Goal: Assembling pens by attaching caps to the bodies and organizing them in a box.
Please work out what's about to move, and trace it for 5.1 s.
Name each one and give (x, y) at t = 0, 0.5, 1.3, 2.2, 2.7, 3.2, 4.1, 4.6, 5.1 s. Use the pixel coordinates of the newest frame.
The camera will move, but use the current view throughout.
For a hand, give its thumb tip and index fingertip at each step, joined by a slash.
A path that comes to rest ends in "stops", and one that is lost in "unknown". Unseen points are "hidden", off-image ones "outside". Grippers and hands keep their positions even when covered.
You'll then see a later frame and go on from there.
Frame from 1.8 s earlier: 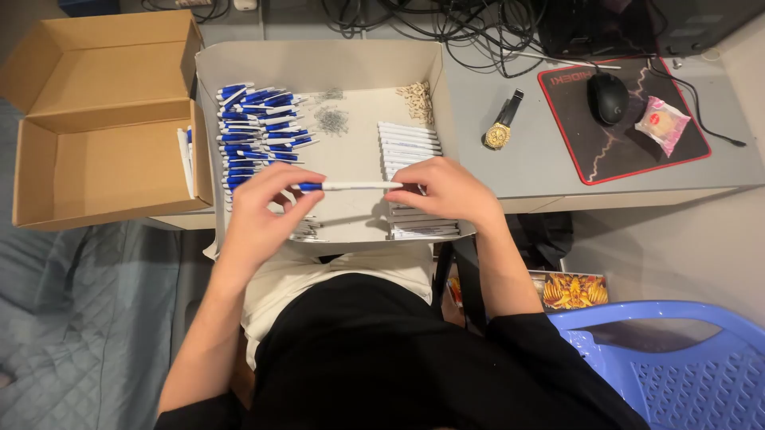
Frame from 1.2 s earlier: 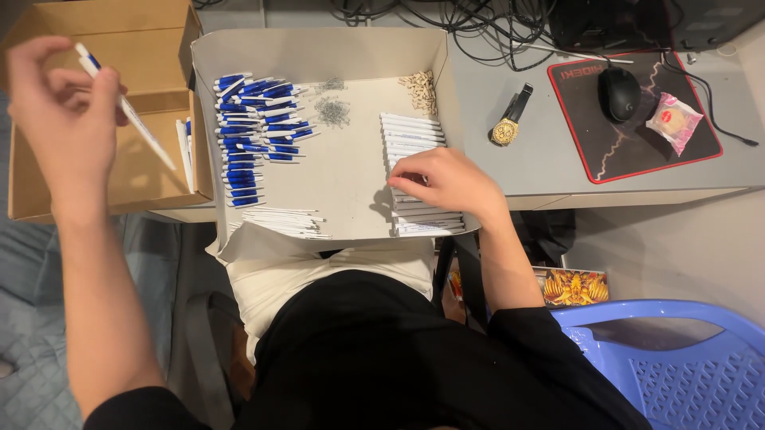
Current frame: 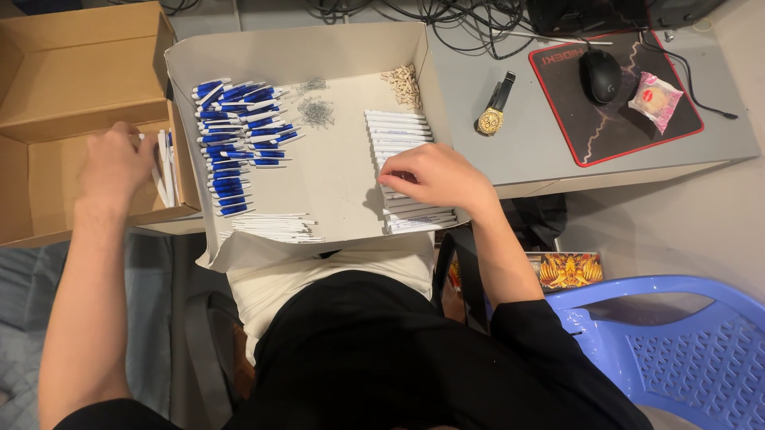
thin white ink refill: hidden hidden hidden (287, 230) (306, 191) (375, 157) (380, 163) stops
left hand: (149, 135)/(137, 143) (229, 136)/(229, 135) (294, 250)/(286, 232) (284, 238)/(278, 237) (319, 199)/(309, 195) (369, 160)/(369, 150) (302, 97)/(301, 94) (298, 94)/(297, 100) (295, 96)/(299, 108)

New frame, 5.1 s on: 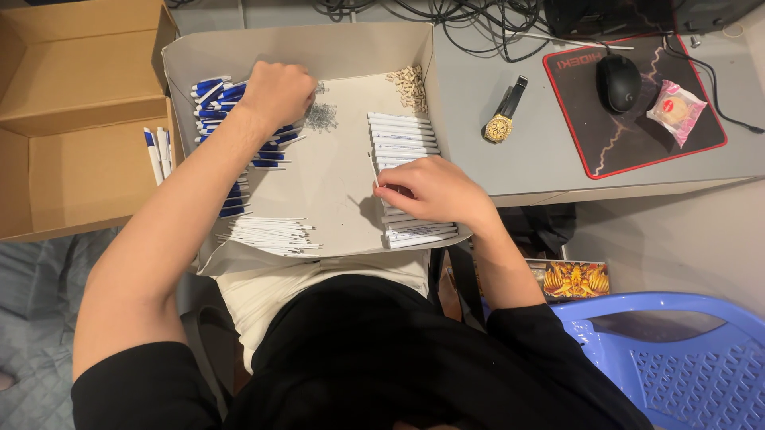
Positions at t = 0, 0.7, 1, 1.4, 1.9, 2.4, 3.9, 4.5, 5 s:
tiny metal spring: hidden hidden hidden hidden hidden (301, 105) (361, 149) (358, 153) (361, 160)
left hand: (295, 95)/(299, 107) (287, 103)/(303, 110) (295, 104)/(306, 107) (284, 107)/(294, 116) (284, 122)/(294, 131) (286, 102)/(286, 105) (338, 140)/(349, 143) (336, 139)/(343, 145) (337, 150)/(346, 153)

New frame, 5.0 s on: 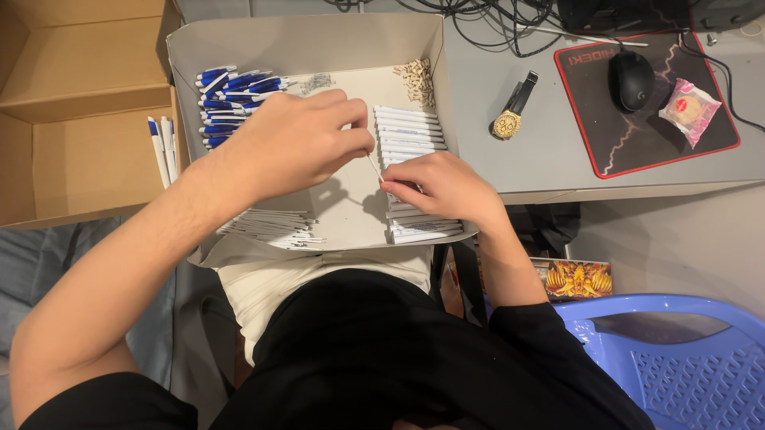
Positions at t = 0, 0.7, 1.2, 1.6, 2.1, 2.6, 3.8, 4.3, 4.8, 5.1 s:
white pen barrel: (405, 110) (405, 110) (405, 110) (405, 110) (399, 109) (399, 111) (341, 108) (313, 137) (323, 153) (331, 165)
tiny metal spring: (368, 155) (378, 163) (371, 169) (370, 163) (370, 160) (371, 159) (367, 149) (362, 138) hidden hidden
left hand: (344, 145)/(353, 148) (351, 115)/(364, 100) (356, 105)/(362, 106) (359, 105)/(362, 102) (354, 102)/(359, 104) (362, 105)/(361, 104) (338, 91)/(342, 77) (341, 136)/(342, 129) (347, 151)/(349, 145) (352, 159)/(350, 155)
right hand: (386, 184)/(400, 194) (383, 186)/(388, 194) (382, 190)/(382, 196) (382, 189)/(383, 195) (381, 188)/(381, 194) (382, 188)/(380, 193) (386, 182)/(390, 191) (387, 177)/(392, 186) (389, 175)/(388, 189) (388, 177)/(387, 189)

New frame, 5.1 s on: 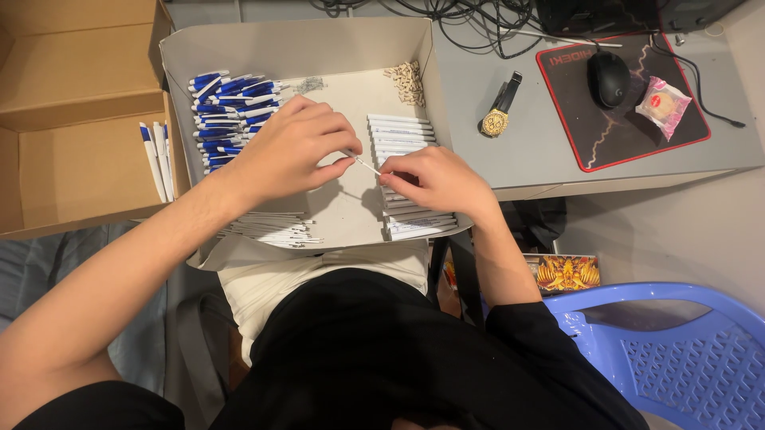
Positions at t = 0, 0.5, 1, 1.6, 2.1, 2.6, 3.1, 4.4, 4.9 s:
white pen barrel: (344, 153) (348, 164) (350, 160) (336, 162) (339, 156) (336, 166) (338, 159) stops
small beige plastic pen part: hidden hidden hidden hidden hidden hidden (351, 118) (339, 146) (340, 145)
left hand: (352, 157)/(350, 153) (358, 169)/(353, 165) (348, 167)/(345, 158) (334, 157)/(331, 156) (316, 146)/(326, 165) (313, 146)/(321, 167) (343, 158)/(335, 152) stops
right hand: (386, 174)/(385, 186) (385, 178)/(383, 184) (382, 179)/(381, 182) (397, 132)/(389, 132) (415, 97)/(422, 102) (423, 89)/(417, 102) (352, 117)/(358, 126) (345, 144)/(337, 150) (347, 145)/(339, 149)

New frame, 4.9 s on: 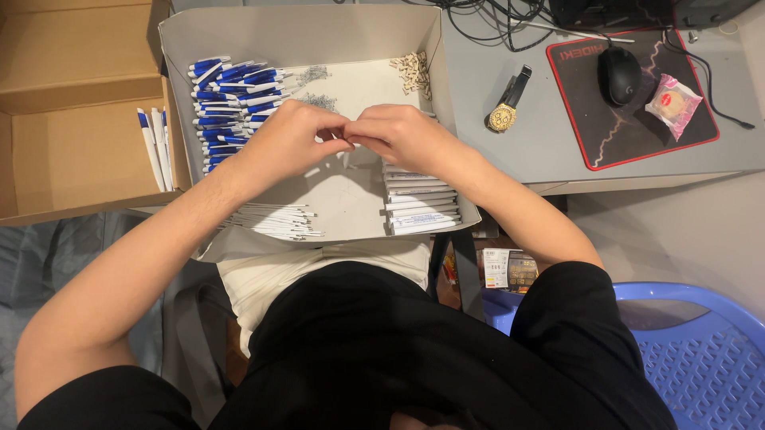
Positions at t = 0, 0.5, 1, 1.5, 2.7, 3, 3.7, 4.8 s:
white pen barrel: (347, 150) (347, 150) (348, 151) (347, 157) (355, 152) (356, 152) (363, 154) (343, 182)
blue and white pen cap: hidden hidden hidden hidden (323, 143) (326, 147) (325, 154) (284, 185)
left hand: (349, 148)/(345, 146) (291, 159)/(288, 152) (253, 156)/(256, 147) (258, 160)/(261, 150) (304, 121)/(300, 136) (325, 140)/(315, 138) (334, 164)/(333, 145) (294, 192)/(300, 180)
right hand: (355, 134)/(346, 138) (354, 142)/(340, 136) (353, 149)/(340, 140) (353, 158)/(345, 157) (352, 154)/(349, 157) (351, 155)/(347, 155) (352, 154)/(339, 151) (384, 183)/(370, 168)

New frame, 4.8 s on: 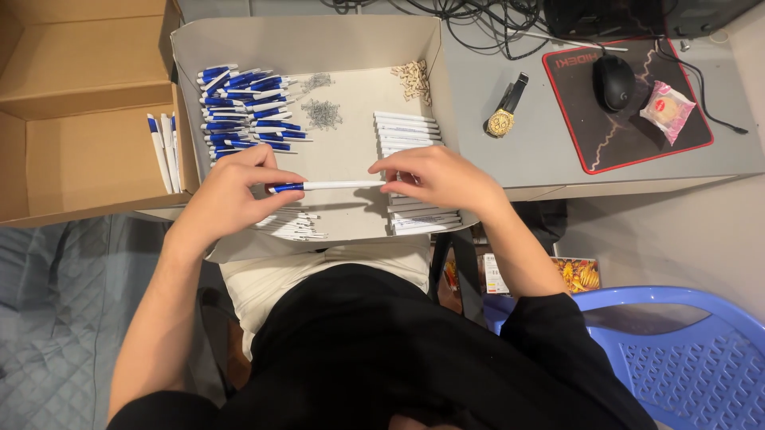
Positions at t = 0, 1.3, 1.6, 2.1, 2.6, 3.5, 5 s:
white pen barrel: (344, 185) (355, 181) (357, 169) (349, 160) stops
blue and white pen cap: (287, 188) (301, 178) (301, 170) (293, 165) (292, 165) (291, 165) (295, 171)
left hand: (296, 195)/(303, 183) (314, 186)/(322, 173) (316, 180)/(321, 168) (307, 176)/(311, 163) (303, 173)/(315, 154) (303, 176)/(310, 164) (307, 178)/(316, 168)
right hand: (384, 186)/(370, 171) (389, 184)/(390, 192) (386, 168)/(396, 181) (377, 158)/(371, 159) (372, 160)/(370, 166) (377, 157)/(375, 151) (371, 159)/(373, 164)

